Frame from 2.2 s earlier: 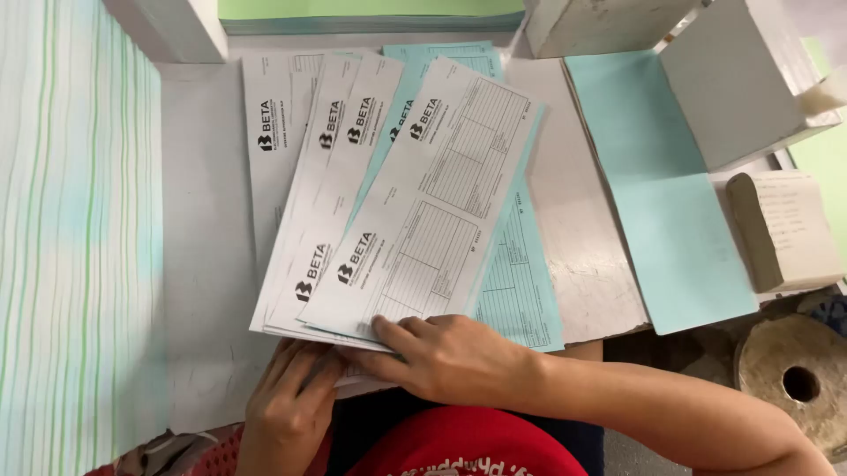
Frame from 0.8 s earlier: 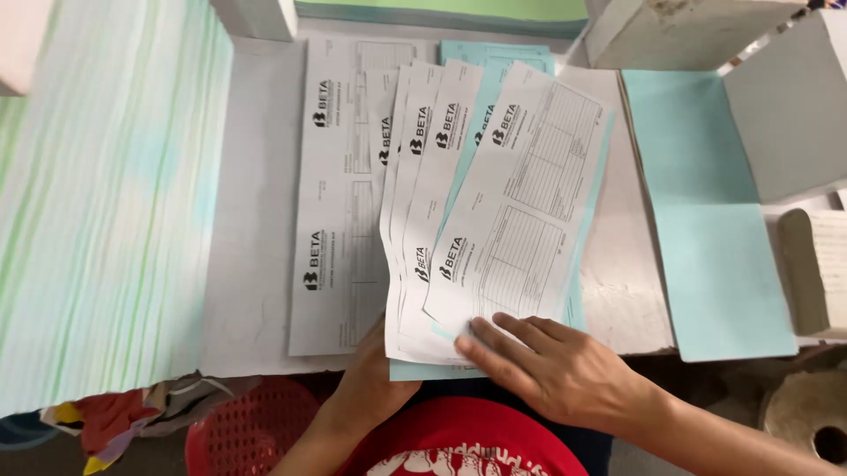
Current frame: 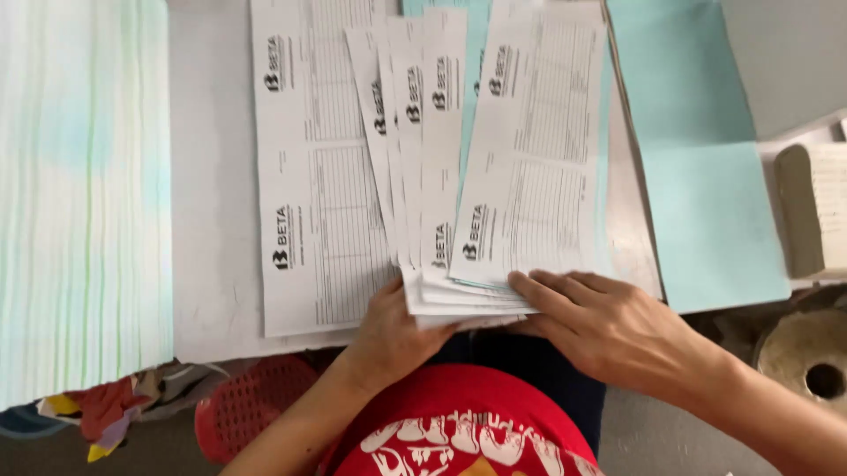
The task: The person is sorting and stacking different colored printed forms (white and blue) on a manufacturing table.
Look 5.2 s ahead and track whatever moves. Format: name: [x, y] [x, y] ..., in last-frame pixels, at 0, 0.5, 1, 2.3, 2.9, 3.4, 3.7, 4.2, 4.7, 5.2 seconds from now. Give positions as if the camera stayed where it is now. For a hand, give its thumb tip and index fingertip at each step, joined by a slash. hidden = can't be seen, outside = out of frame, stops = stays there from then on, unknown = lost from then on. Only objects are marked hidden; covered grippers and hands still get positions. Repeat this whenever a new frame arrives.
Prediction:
bundle of white and blue forms: [496, 165] [550, 62] [476, 88] [414, 188] [405, 231] [426, 245] [414, 208] [422, 281] [428, 225] [570, 244]
left hand: [474, 318]/[470, 293] [403, 171]/[354, 110] [240, 106]/[223, 96] [237, 221]/[211, 191] [207, 212]/[221, 200] [237, 236]/[238, 213] [248, 235]/[234, 219] [210, 234]/[204, 217] [256, 247]/[239, 211] [423, 155]/[405, 112]

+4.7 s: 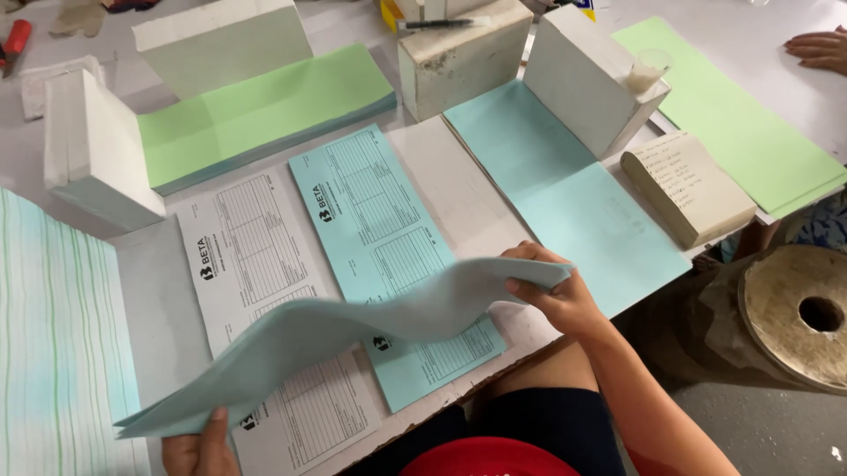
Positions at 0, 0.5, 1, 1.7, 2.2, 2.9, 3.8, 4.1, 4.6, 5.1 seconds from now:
bundle of white and blue forms: [357, 324] [466, 291] [569, 195] [506, 184] stops
bundle of white and blue forms: hidden hidden hidden hidden [250, 333] [233, 320] [382, 244] [285, 229] [255, 313] [250, 282]
left hand: [217, 412]/[192, 388] [305, 283]/[276, 260] [391, 310]/[365, 255] [307, 370]/[281, 333] [181, 465]/[173, 452] [204, 457]/[201, 449] outside/[217, 463] outside/[216, 474] outside outside/[238, 475]
right hand: [509, 284]/[508, 267] [625, 305]/[622, 304] [642, 261]/[650, 251] [640, 257]/[668, 243] outside/[281, 426] [343, 337]/[319, 297] [473, 356]/[463, 351] [381, 257]/[340, 227] [305, 465]/[298, 438] [316, 344]/[311, 336]

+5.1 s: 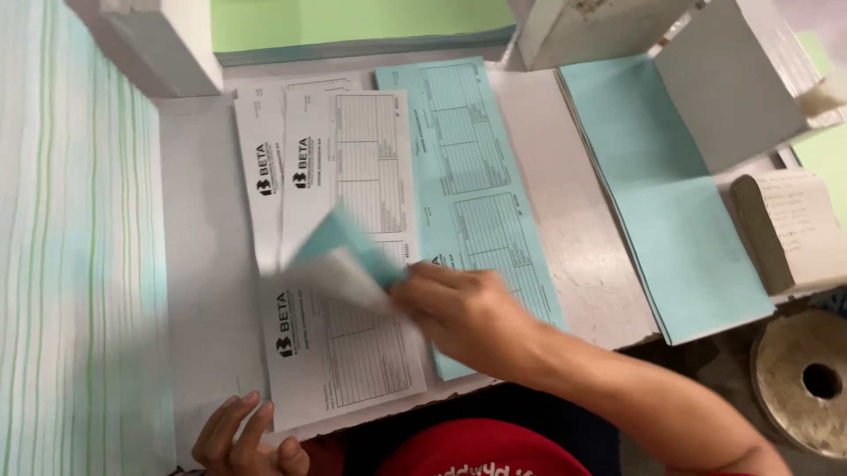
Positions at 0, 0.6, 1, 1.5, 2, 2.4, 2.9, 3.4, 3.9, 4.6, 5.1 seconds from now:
bundle of white and blue forms: [347, 218] [465, 221] [471, 213] [328, 261] [322, 252] [322, 206] [465, 207] [472, 205] [486, 171] [274, 261] [270, 267]
left hand: [283, 443]/[269, 414] [280, 411]/[258, 395] [278, 424]/[257, 407] [269, 461]/[240, 422] [260, 465]/[236, 427] [260, 465]/[232, 427] [261, 455]/[233, 421] [262, 457]/[235, 418] [268, 467]/[242, 429] [280, 462]/[257, 429] [267, 462]/[241, 427]
right hand: [405, 310]/[399, 299] [529, 379]/[527, 358] [562, 309]/[570, 288] [350, 431]/[341, 405] [360, 423]/[353, 400] [477, 280]/[463, 260] [529, 370]/[513, 356] [531, 346]/[535, 326] [597, 236]/[606, 188] [363, 414]/[356, 393] [336, 394]/[338, 378]

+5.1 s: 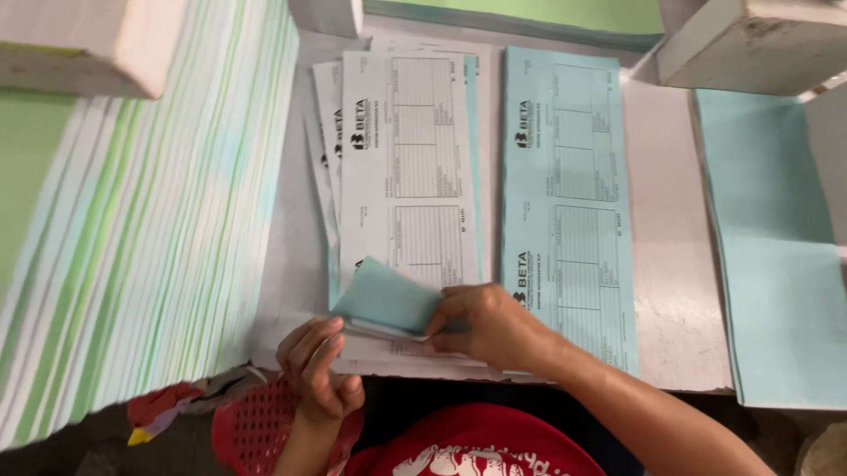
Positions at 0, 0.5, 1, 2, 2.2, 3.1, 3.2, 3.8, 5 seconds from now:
bundle of white and blue forms: [400, 205] [501, 239] [579, 224] [431, 219] [431, 217] [541, 228] [570, 226] [513, 171] [462, 217]
left hand: [352, 374]/[337, 336] [348, 385]/[333, 342] [346, 380]/[334, 337] [351, 391]/[343, 351] [350, 392]/[342, 354] [342, 394]/[325, 351] [342, 392]/[327, 350] [337, 392]/[320, 350] [335, 384]/[320, 345]
right hand: [422, 340]/[424, 327] [586, 404]/[567, 384] [587, 397]/[582, 386] [423, 382]/[422, 352] [430, 384]/[430, 361] [553, 412]/[567, 390] [574, 416]/[580, 401] [478, 319]/[446, 296] [528, 341]/[518, 333]

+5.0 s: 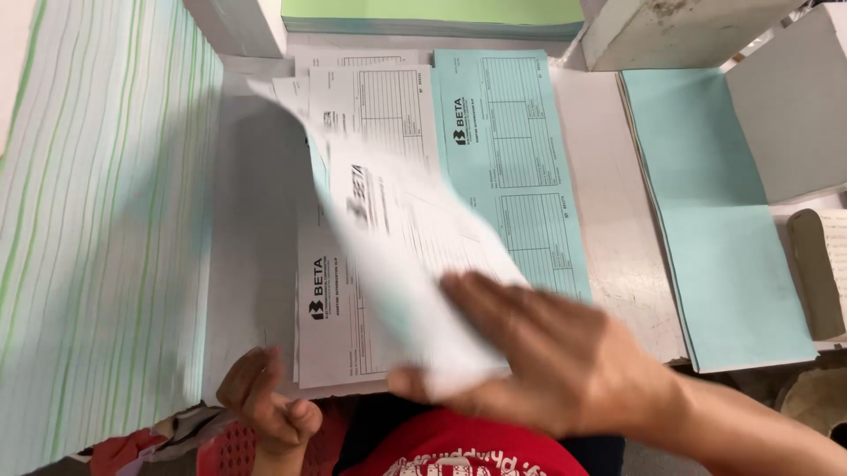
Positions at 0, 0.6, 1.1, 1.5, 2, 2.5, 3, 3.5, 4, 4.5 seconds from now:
bundle of white and blue forms: [390, 218] [498, 206] [517, 222] [518, 213] [510, 155] [355, 222] [366, 196] [435, 142] [533, 241] [587, 182]
left hand: [298, 400]/[280, 364] [296, 389]/[281, 353] [301, 393]/[284, 355] [305, 395]/[288, 358] [306, 405]/[291, 365] [295, 411]/[283, 375] [306, 421]/[291, 383] [301, 424]/[290, 380] [313, 353]/[321, 336] [422, 303]/[397, 230]
right hand: [468, 328]/[458, 321] [580, 347]/[588, 343] [568, 398]/[578, 382] [572, 356]/[582, 337] [553, 250]/[505, 206] [391, 388]/[394, 366] [387, 350]/[391, 347] [492, 243]/[441, 201] [524, 397]/[531, 378] [658, 258]/[572, 181]

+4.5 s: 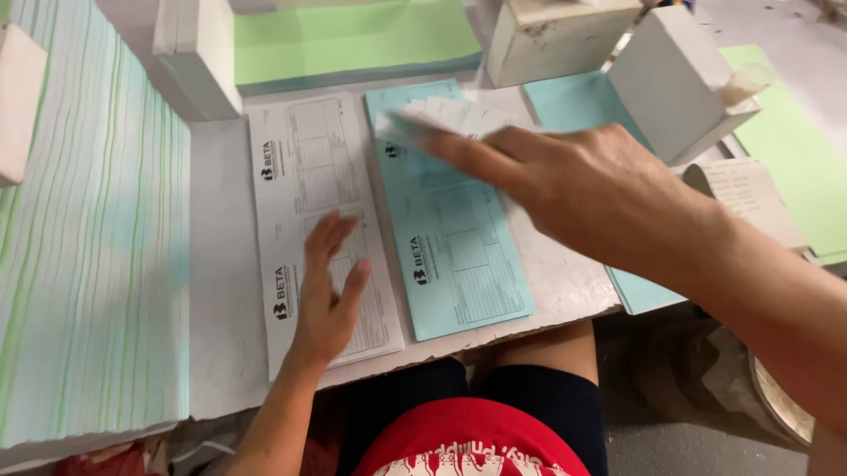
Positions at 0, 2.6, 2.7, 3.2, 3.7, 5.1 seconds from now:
bundle of white and blue forms: [443, 122] [390, 232] [396, 218] [454, 217] [446, 211] [574, 283]
left hand: [367, 262]/[335, 211] [270, 282]/[236, 235] [269, 274]/[235, 236] [277, 253]/[196, 220] [290, 250]/[225, 210] [422, 221]/[406, 171]
right hand: [521, 170]/[426, 121] [555, 268]/[578, 240] [559, 266]/[578, 244] [578, 254]/[613, 226] [596, 258]/[654, 209] [683, 348]/[679, 348]

